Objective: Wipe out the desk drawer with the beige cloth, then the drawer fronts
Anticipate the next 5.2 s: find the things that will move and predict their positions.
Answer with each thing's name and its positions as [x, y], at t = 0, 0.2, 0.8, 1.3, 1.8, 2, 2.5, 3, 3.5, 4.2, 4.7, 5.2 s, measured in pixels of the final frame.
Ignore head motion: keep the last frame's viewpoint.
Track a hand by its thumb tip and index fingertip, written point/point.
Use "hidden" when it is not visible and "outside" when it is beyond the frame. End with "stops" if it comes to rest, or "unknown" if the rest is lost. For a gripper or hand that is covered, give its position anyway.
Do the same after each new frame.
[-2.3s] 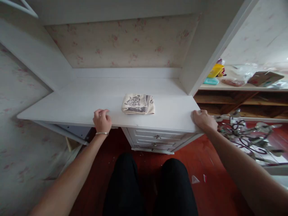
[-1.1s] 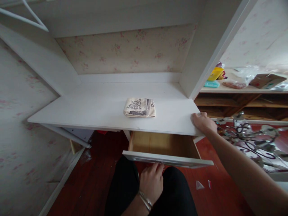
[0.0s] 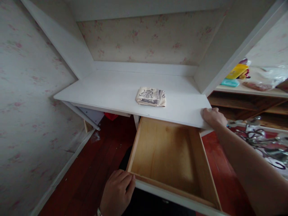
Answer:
beige printed cloth: [151, 97] [151, 97] [151, 98] [155, 111] [153, 140] [153, 139] [152, 138] [165, 137] [180, 157] [160, 167] [148, 155] [152, 134]
white-fronted wooden drawer: [170, 160] [169, 165] [166, 164] [169, 166] [168, 163] [167, 162] [167, 160] [168, 160] [169, 162] [168, 162] stops
left hand: [132, 178]/[133, 185] [129, 183]/[130, 193] [131, 176]/[130, 186] stops
right hand: [206, 110]/[212, 112] [206, 110]/[211, 108] [143, 107]/[144, 95] [159, 120]/[152, 112] [152, 151]/[146, 139] [143, 147]/[144, 136] [145, 143]/[145, 129] [162, 145]/[159, 130] [180, 171]/[171, 150] [157, 179]/[152, 157] [140, 166]/[141, 145] [144, 142]/[146, 127]

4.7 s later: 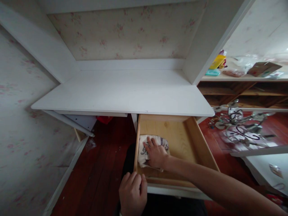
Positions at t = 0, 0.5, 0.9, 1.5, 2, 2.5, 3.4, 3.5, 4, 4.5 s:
beige printed cloth: [153, 151] [153, 130] [178, 131] [184, 160] [161, 158] [153, 135] [177, 143] [179, 144] [171, 158] [152, 138]
right hand: [146, 164]/[144, 142] [146, 139]/[145, 124] [175, 141]/[172, 125] [191, 172]/[178, 155] [158, 171]/[153, 151] [147, 143]/[145, 130] unknown

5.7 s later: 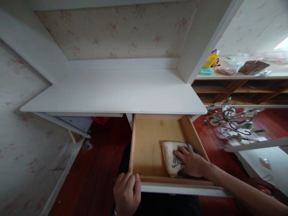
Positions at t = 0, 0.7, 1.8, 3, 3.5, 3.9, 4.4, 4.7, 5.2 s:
beige printed cloth: [178, 157] [148, 156] [171, 130] [147, 146] [152, 128] [171, 129] [177, 157] [171, 156] [148, 150]
right hand: [182, 168]/[174, 151] [144, 170]/[142, 152] [171, 139]/[167, 126] [146, 154]/[141, 141] [152, 135]/[148, 125] [173, 135]/[168, 125] [183, 166]/[172, 152] [172, 164]/[164, 151] [144, 158]/[141, 145]

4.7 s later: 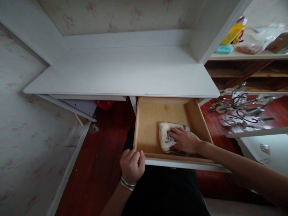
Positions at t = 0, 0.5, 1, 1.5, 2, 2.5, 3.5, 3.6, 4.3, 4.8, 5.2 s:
beige printed cloth: [174, 137] [152, 132] [152, 112] [177, 117] [178, 138] [151, 136] [175, 112] [174, 116] [168, 137] [151, 122] [156, 112]
right hand: [174, 145]/[167, 133] [147, 139]/[144, 128] [150, 118]/[148, 110] [179, 124]/[175, 115] [181, 146]/[174, 135] [149, 146]/[147, 134] [175, 120]/[174, 109] unknown

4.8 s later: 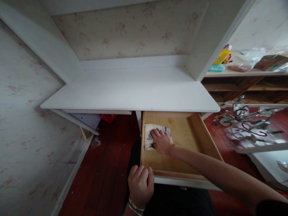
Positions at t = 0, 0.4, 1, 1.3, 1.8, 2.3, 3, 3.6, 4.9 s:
beige printed cloth: [157, 136] [161, 125] [183, 136] [186, 152] [157, 148] [156, 126] [160, 126] [156, 126] [193, 161]
right hand: [154, 144]/[151, 133] [163, 132]/[158, 124] [185, 144]/[179, 138] [190, 163]/[181, 151] [153, 161]/[151, 146] [149, 134]/[151, 123] [160, 128]/[154, 125] [156, 128]/[149, 130] [208, 165]/[203, 165]

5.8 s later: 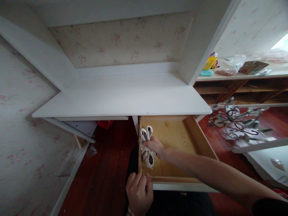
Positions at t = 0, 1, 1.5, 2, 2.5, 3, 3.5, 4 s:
beige printed cloth: [147, 146] [152, 127] [175, 125] [185, 142] [191, 161] [158, 160] [147, 139] [146, 131]
right hand: [144, 146]/[142, 144] [150, 130]/[147, 129] [175, 127]/[170, 125] [194, 147]/[190, 147] [202, 164]/[198, 165] [165, 166]/[162, 165] [144, 136]/[143, 135] [152, 136]/[145, 132]

